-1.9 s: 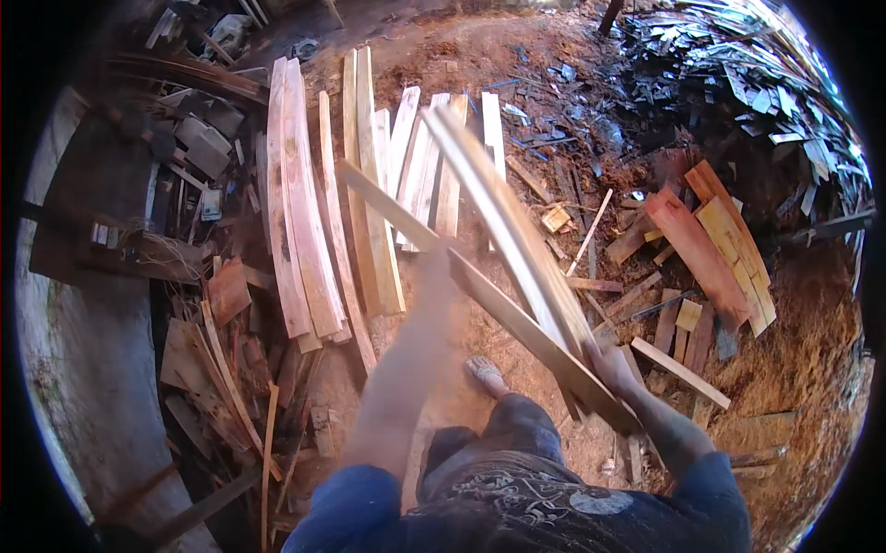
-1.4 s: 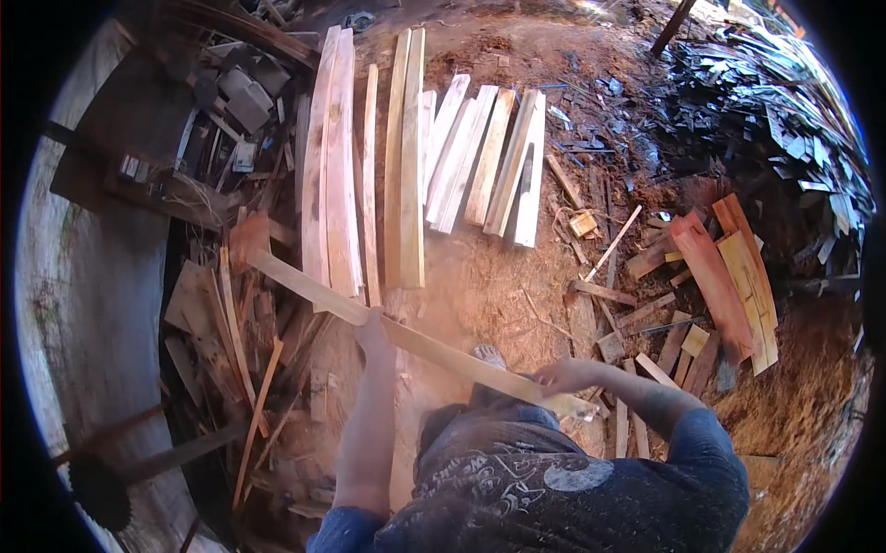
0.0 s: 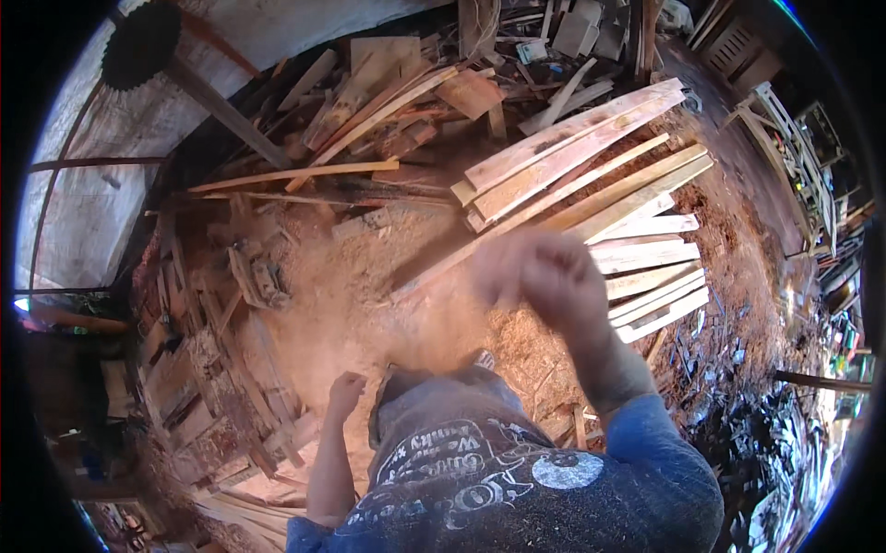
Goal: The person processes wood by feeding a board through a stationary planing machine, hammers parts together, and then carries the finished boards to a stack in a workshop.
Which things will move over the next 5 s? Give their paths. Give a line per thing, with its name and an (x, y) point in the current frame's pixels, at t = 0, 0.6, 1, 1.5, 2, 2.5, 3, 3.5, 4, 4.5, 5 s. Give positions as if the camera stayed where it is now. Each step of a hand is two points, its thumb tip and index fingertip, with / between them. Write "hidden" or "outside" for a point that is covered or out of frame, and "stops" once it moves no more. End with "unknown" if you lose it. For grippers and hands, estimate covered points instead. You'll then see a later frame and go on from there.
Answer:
short reddish wooden board: hidden hidden hidden (264, 463) (264, 463) (264, 463) (264, 463) (264, 463) (264, 463) (284, 498) (257, 466)
left hand: (363, 380)/(364, 380) (350, 376)/(351, 376) (316, 404)/(317, 406) (335, 444)/(335, 446) (325, 460)/(322, 469) (335, 530)/(345, 531) outside outside outside (306, 516)/(308, 522) (270, 455)/(261, 453)
right hand: (534, 268)/(504, 274) outside (132, 533)/(124, 520) unknown

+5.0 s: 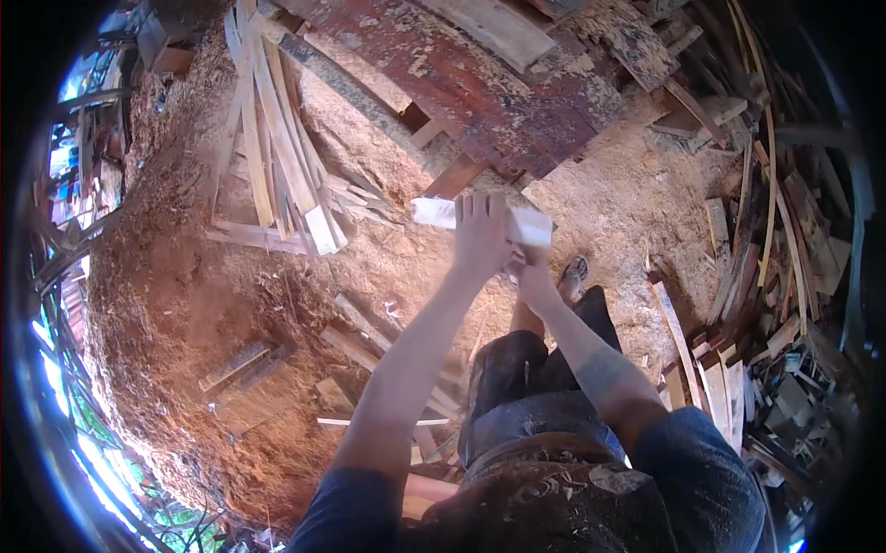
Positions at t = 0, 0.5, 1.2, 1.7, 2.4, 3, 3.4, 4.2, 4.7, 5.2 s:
short reddish wooden board: (482, 221) (497, 200) (455, 193) (464, 192) (457, 186) (452, 176) (453, 176) (443, 183) stops
left hand: (500, 224)/(497, 201) (494, 214)/(486, 175) (485, 198)/(459, 167) (485, 190)/(454, 164) (482, 175)/(464, 158) (471, 183)/(444, 163) (468, 196)/(441, 168) (527, 188)/(505, 155) (509, 253)/(510, 250) (619, 284)/(612, 271)
right hand: (504, 251)/(502, 233) (535, 197)/(533, 195) (577, 160)/(568, 166) (568, 138)/(557, 149) (575, 128)/(561, 142) (566, 142)/(566, 167) (585, 259)/(592, 262) (614, 321)/(615, 331) (646, 363)/(641, 367) (621, 399)/(622, 404)

